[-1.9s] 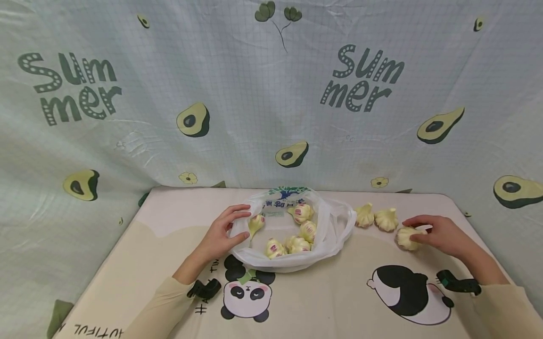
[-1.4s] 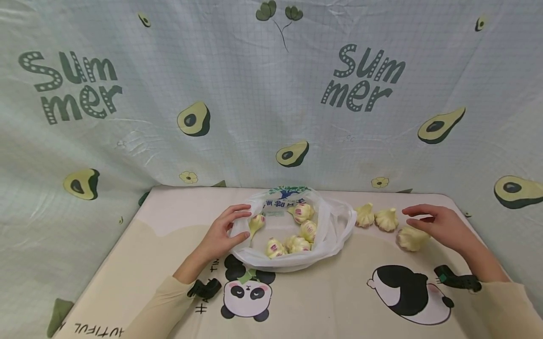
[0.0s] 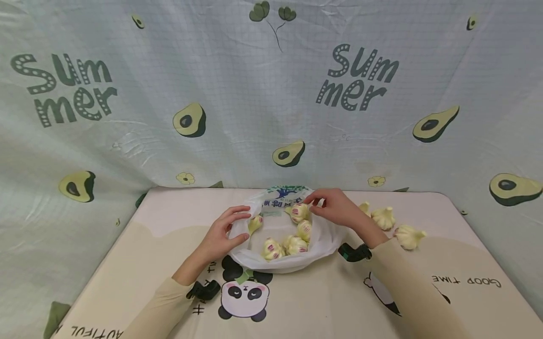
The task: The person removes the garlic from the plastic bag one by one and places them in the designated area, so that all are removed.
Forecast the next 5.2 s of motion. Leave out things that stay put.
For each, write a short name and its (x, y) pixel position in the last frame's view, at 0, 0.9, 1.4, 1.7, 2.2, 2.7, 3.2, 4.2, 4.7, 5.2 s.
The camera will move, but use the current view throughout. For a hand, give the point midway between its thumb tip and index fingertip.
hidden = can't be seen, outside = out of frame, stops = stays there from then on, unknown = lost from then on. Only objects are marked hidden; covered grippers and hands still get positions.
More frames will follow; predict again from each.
garlic bulb: (299, 212) (296, 214) (295, 213) (294, 211) (291, 206) (304, 203) (328, 200) (367, 224) (367, 236) (368, 235)
right hand: (304, 208) (289, 209) (288, 213) (288, 212) (290, 206) (305, 202) (329, 200) (369, 226) (368, 237) (369, 237)

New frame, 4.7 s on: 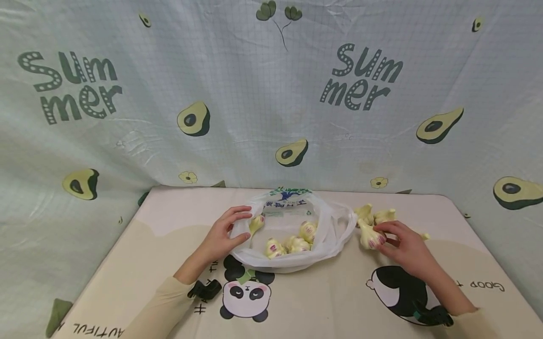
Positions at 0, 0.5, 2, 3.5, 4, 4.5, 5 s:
right hand: (371, 239) (372, 239) (368, 228) (273, 211) (258, 218) (254, 224) (250, 226)

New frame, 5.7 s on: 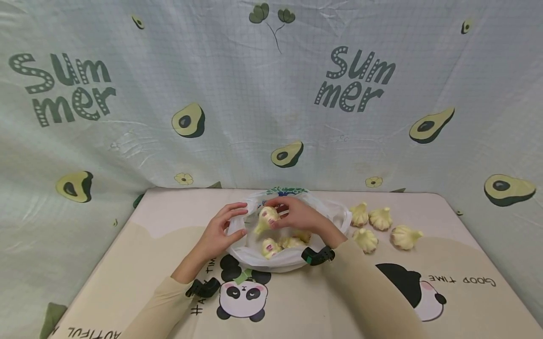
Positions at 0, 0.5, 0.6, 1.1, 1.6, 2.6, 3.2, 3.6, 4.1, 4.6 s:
garlic bulb: (267, 218) (300, 204) (312, 202) (364, 203) (384, 220) (384, 261) stops
right hand: (264, 217) (299, 206) (310, 204) (358, 201) (383, 222) (380, 261) (375, 261) (377, 260) (376, 245) (348, 229)

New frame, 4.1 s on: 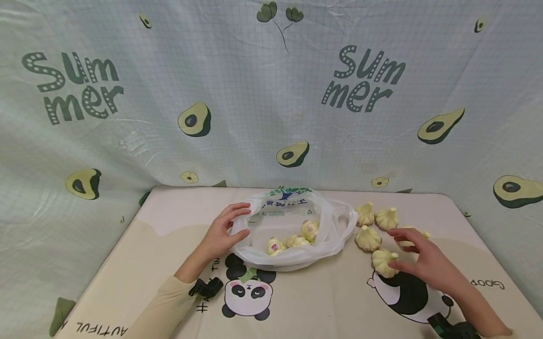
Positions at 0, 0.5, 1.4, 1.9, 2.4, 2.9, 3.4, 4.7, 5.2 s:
garlic bulb: (276, 247) (276, 247) (276, 247) (276, 247) (275, 248) (272, 233) (285, 222) (346, 228) (381, 229)
right hand: (382, 246) (354, 230) (281, 229) (265, 237) (266, 247) (270, 226) (284, 216) (348, 226) (383, 228)

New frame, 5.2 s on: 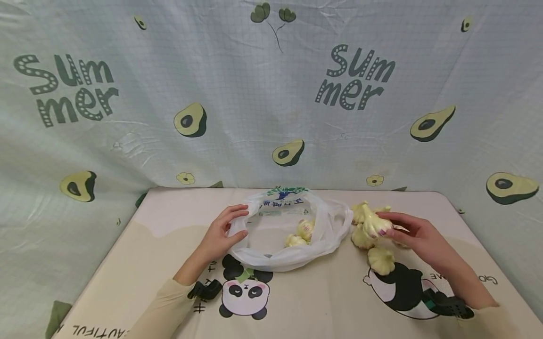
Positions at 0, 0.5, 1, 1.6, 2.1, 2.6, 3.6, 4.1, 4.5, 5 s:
garlic bulb: (376, 225) (397, 232) (396, 239) (393, 241) stops
right hand: (378, 224) (397, 233) (395, 244) (391, 249) (394, 250) (393, 251) (393, 231) (362, 221) (335, 212) (303, 211)

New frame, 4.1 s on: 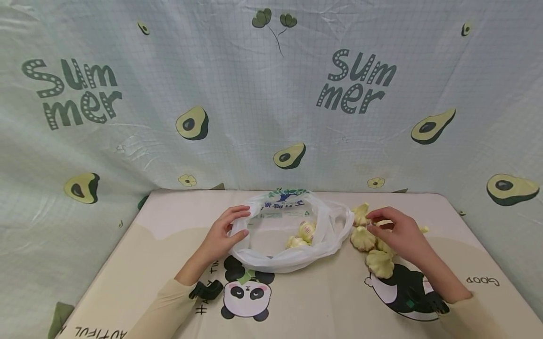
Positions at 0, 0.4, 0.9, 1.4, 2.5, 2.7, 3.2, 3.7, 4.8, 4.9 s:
garlic bulb: (307, 231) (307, 231) (307, 231) (307, 231) (298, 227) (297, 223) (303, 213) (318, 208) (388, 216) (394, 218)
right hand: (363, 223) (336, 215) (304, 213) (293, 224) (295, 227) (295, 223) (302, 215) (314, 209) (385, 215) (392, 217)

